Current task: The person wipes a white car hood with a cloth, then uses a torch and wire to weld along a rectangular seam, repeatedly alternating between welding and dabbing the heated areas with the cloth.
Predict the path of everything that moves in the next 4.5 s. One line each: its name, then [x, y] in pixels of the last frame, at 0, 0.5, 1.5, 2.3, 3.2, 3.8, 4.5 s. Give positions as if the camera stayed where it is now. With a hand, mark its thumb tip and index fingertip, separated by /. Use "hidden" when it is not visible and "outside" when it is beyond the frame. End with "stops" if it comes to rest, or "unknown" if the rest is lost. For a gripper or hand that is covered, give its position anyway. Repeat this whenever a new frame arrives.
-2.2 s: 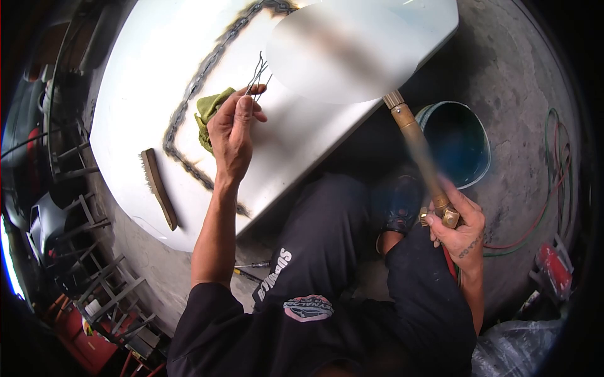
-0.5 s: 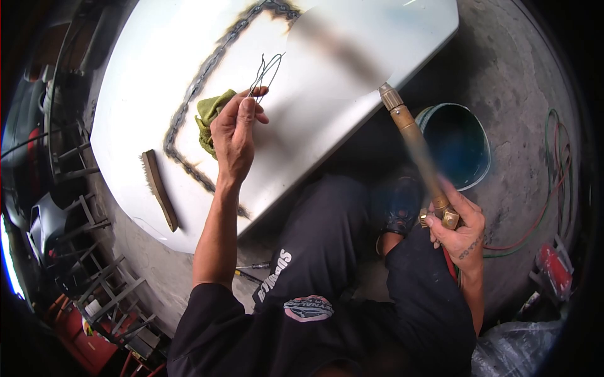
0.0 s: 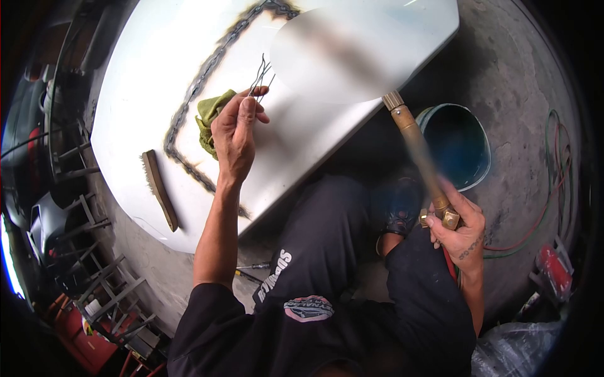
brass welding torch: [412, 139] [413, 140] [414, 141] [413, 139] [526, 145] [528, 146] [538, 171]
bent filler wire: [261, 76] [262, 76] [268, 74] [264, 75] [171, 91] [184, 94] [184, 94]
green cloth: [211, 117] [211, 117] [211, 117] [211, 117] [211, 117] [251, 104] outside
left hand: [249, 96]/[267, 110] [248, 96]/[266, 110] [249, 96]/[267, 110] [249, 97]/[267, 112] [179, 108]/[176, 107] [250, 125]/[247, 104] outside

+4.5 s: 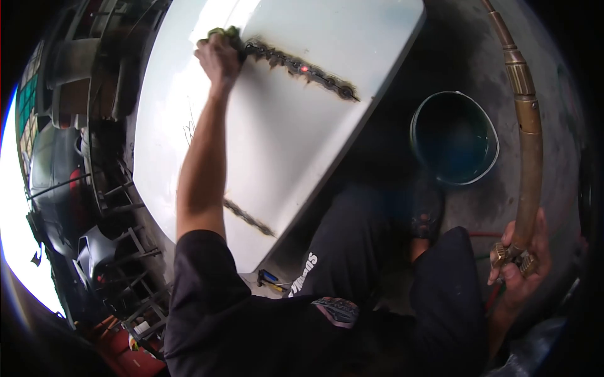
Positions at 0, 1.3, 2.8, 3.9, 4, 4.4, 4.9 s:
brass welding torch: [530, 134] [553, 151] [556, 163] [552, 137] [551, 135] [545, 128] [555, 123]
green cloth: [227, 41] hidden hidden [456, 143] [437, 128] [361, 90] [405, 124]
left hand: [234, 46]/[236, 34] [439, 155]/[434, 150] [459, 158]/[458, 152] [438, 161]/[451, 132] [430, 155]/[449, 129] [349, 109]/[367, 89] [386, 138]/[407, 123]
right hand: [508, 266]/[540, 200] [518, 281]/[547, 219] [527, 273]/[552, 206] [529, 262]/[551, 198] [529, 261]/[550, 197] [527, 260]/[548, 192] [533, 259]/[553, 188]

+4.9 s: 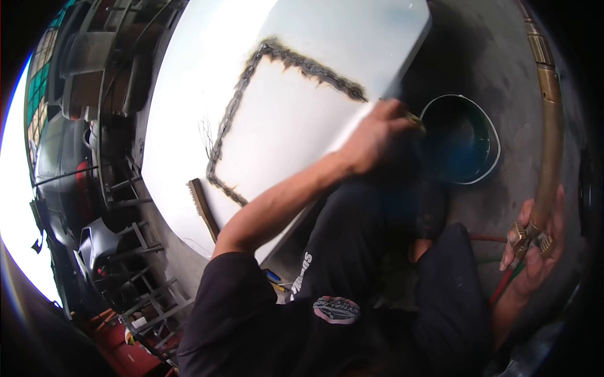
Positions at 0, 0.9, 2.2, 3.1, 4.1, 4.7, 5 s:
brass welding torch: [551, 115] [563, 142] [562, 139] [564, 145] [560, 142] [560, 148] [561, 142]
green cloth: [410, 119] [362, 97] [370, 106] [319, 57] [377, 116] [270, 51] [307, 72]
left hand: [392, 136]/[412, 122] [365, 121]/[374, 103] [364, 131]/[376, 111] [315, 75]/[327, 65] [373, 138]/[384, 125] [275, 65]/[279, 58] [398, 180]/[414, 168]
right hand: [536, 248]/[553, 180] [534, 263]/[559, 199] [539, 259]/[559, 199] [539, 258]/[561, 201] [539, 256]/[557, 197] [538, 257]/[546, 207] [540, 258]/[541, 215]

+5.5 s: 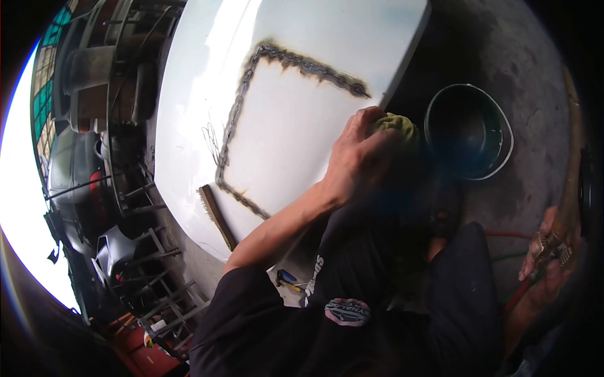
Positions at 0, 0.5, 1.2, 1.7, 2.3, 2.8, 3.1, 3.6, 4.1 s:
brass welding torch: [575, 137] [573, 135] [573, 125] hidden hidden hidden hidden hidden [575, 128]
green cloth: [395, 130] [349, 86] [345, 63] [285, 16] [322, 17] [393, 109] [289, 52] [430, 157] [384, 108]
left hand: [386, 148]/[399, 134] [335, 100]/[350, 86] [333, 74]/[342, 61] [283, 23]/[290, 8] [323, 23]/[328, 11] [384, 137]/[407, 121] [291, 63]/[298, 58] [408, 184]/[429, 171] [370, 131]/[388, 116]
right hand: [554, 260]/[558, 214] [553, 262]/[563, 210] [552, 261]/[573, 191] [553, 265]/[577, 197] stops

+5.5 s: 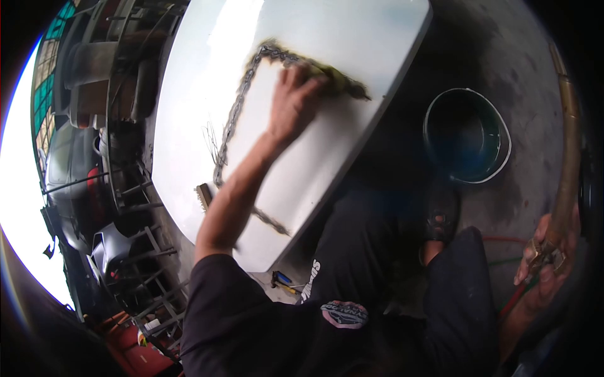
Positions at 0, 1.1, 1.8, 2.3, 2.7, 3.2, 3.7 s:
brass welding torch: [572, 139] [571, 138] hidden [563, 125] [529, 133] [430, 155] hidden
bent filler wire: [211, 142] [211, 142] [211, 142] [210, 133] [244, 131] [287, 112] [290, 114]
green cloth: [324, 76] [319, 62] [325, 144] [302, 143] stops
left hand: [313, 91]/[326, 79] [312, 77]/[317, 61] [321, 166]/[328, 146] [218, 138]/[204, 130] [236, 142]/[237, 123] [285, 128]/[294, 130] [287, 127]/[298, 131]
right hand: [548, 269]/[569, 203] [547, 266]/[568, 199] [546, 275]/[571, 193] [530, 286]/[566, 203] [503, 283]/[544, 210] [457, 250]/[460, 194] unknown

